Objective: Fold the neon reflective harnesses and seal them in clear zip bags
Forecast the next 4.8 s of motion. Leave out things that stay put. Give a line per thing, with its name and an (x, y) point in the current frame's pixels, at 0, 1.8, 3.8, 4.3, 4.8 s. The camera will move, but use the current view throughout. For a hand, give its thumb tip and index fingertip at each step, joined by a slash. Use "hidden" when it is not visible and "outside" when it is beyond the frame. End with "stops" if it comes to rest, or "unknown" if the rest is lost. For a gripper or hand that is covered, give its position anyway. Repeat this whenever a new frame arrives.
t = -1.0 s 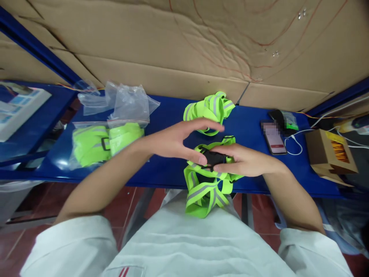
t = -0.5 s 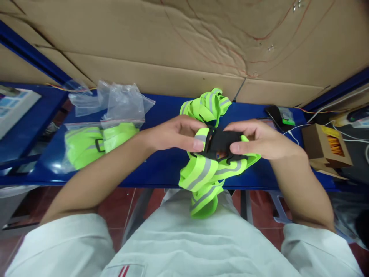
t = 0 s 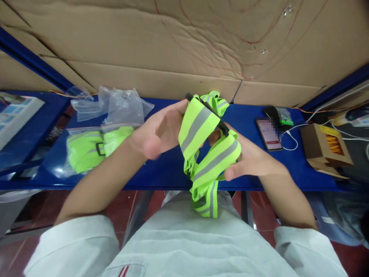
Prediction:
neon reflective harness: (208, 152) (199, 153) (159, 110) (183, 103) (204, 162)
right hand: (224, 179)/(204, 126) (237, 148)/(220, 154) (219, 163)/(215, 161) (195, 164)/(192, 132) (205, 148)/(198, 135)

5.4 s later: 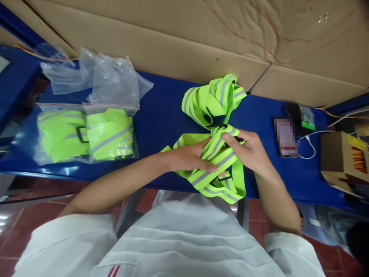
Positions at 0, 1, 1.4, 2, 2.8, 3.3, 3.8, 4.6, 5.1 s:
neon reflective harness: (216, 163) (221, 163) (221, 163) (227, 157) (225, 165) (221, 165) (232, 162) (227, 158) (225, 159)
left hand: (223, 171)/(227, 158) (220, 177)/(223, 177) (219, 172)/(223, 167) (223, 179)/(230, 154) (234, 186)/(231, 192) (229, 186)/(227, 192) (230, 188)/(232, 186) (241, 177)/(241, 166) (243, 185)/(246, 177)
right hand: (223, 135)/(221, 143) (230, 149)/(228, 135) (232, 145)/(226, 133) (241, 137)/(243, 123) (234, 148)/(226, 145) (222, 152)/(213, 147) (249, 148)/(240, 134) (245, 147)/(230, 129) (240, 146)/(227, 132)

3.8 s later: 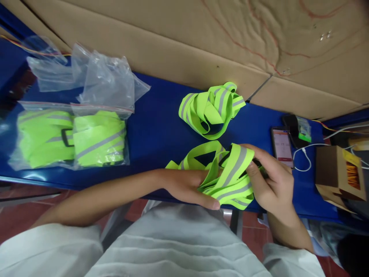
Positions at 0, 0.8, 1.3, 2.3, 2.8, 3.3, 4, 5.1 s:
neon reflective harness: (228, 177) (222, 173) (220, 175) (221, 176) (217, 170) (225, 178) (224, 181) (219, 181)
left hand: (224, 208)/(226, 202) (236, 196)/(237, 181) (238, 205)/(242, 193) (229, 201)/(226, 215) (229, 196)/(233, 202) (224, 199)/(230, 188) (211, 200)/(209, 203) (223, 188)/(223, 190)
right hand: (246, 164)/(237, 149) (242, 164)/(227, 147) (237, 162)/(224, 149) (222, 161)/(217, 157) (210, 174)/(212, 154) (222, 163)/(227, 151) (225, 158)/(216, 158) (212, 168)/(212, 149)

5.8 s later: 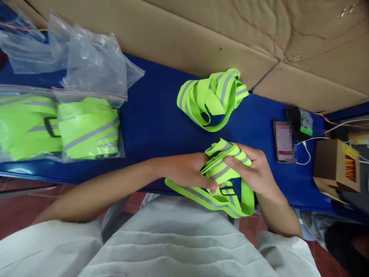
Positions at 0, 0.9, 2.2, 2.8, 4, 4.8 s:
neon reflective harness: (224, 175) (224, 174) (232, 162) (229, 165) (214, 173) (217, 169)
left hand: (220, 193)/(220, 190) (223, 184)/(245, 192) (216, 166)/(228, 158) (233, 187)/(230, 170) (221, 180)/(209, 181) (225, 188)/(227, 183)
right hand: (222, 160)/(219, 150) (243, 146)/(241, 138) (267, 135)/(264, 135) (250, 139)/(252, 126) (233, 141)/(226, 141) (223, 151)/(227, 140)

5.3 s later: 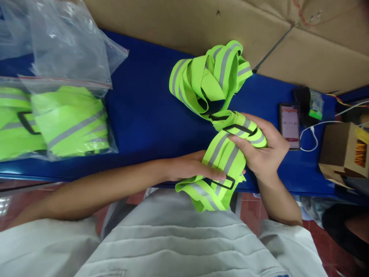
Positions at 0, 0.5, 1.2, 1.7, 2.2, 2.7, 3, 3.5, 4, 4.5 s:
neon reflective harness: (224, 158) (223, 157) (238, 144) (227, 152) (233, 150) (228, 151) (221, 152) (216, 156) (218, 152) (257, 123)
left hand: (231, 182)/(242, 169) (231, 189)/(239, 177) (225, 196)/(231, 188) unknown
right hand: (229, 139)/(239, 118) (230, 146)/(240, 123) (255, 122)/(252, 115) (238, 130)/(228, 122) (242, 145)/(261, 115) (240, 132)/(238, 118) (230, 131)/(226, 123) (205, 168)/(208, 127) (213, 149)/(218, 125) (260, 121)/(267, 106)

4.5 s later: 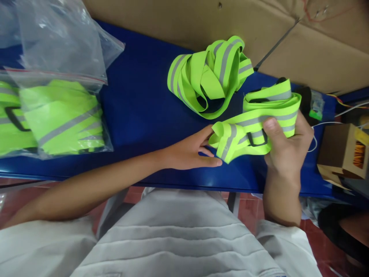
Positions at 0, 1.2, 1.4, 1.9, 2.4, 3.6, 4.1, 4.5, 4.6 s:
neon reflective harness: (258, 123) (244, 124) (238, 127) (237, 127) (240, 122) (224, 141) (222, 146) (212, 154) (213, 156)
left hand: (224, 165)/(229, 137) (212, 125)/(196, 111) (216, 125)/(202, 106) (212, 133)/(208, 117) (210, 119)/(207, 95) (227, 170)/(227, 147) (230, 178)/(224, 166) (222, 176)/(220, 172) (217, 180)/(216, 174)
right hand: (261, 121)/(269, 106) (248, 120)/(263, 101) (240, 126)/(260, 103) (238, 130)/(256, 107) (246, 122)/(260, 104) (222, 149)/(226, 124) (216, 153)/(225, 122) (209, 162)/(212, 127) (212, 159)/(212, 129)

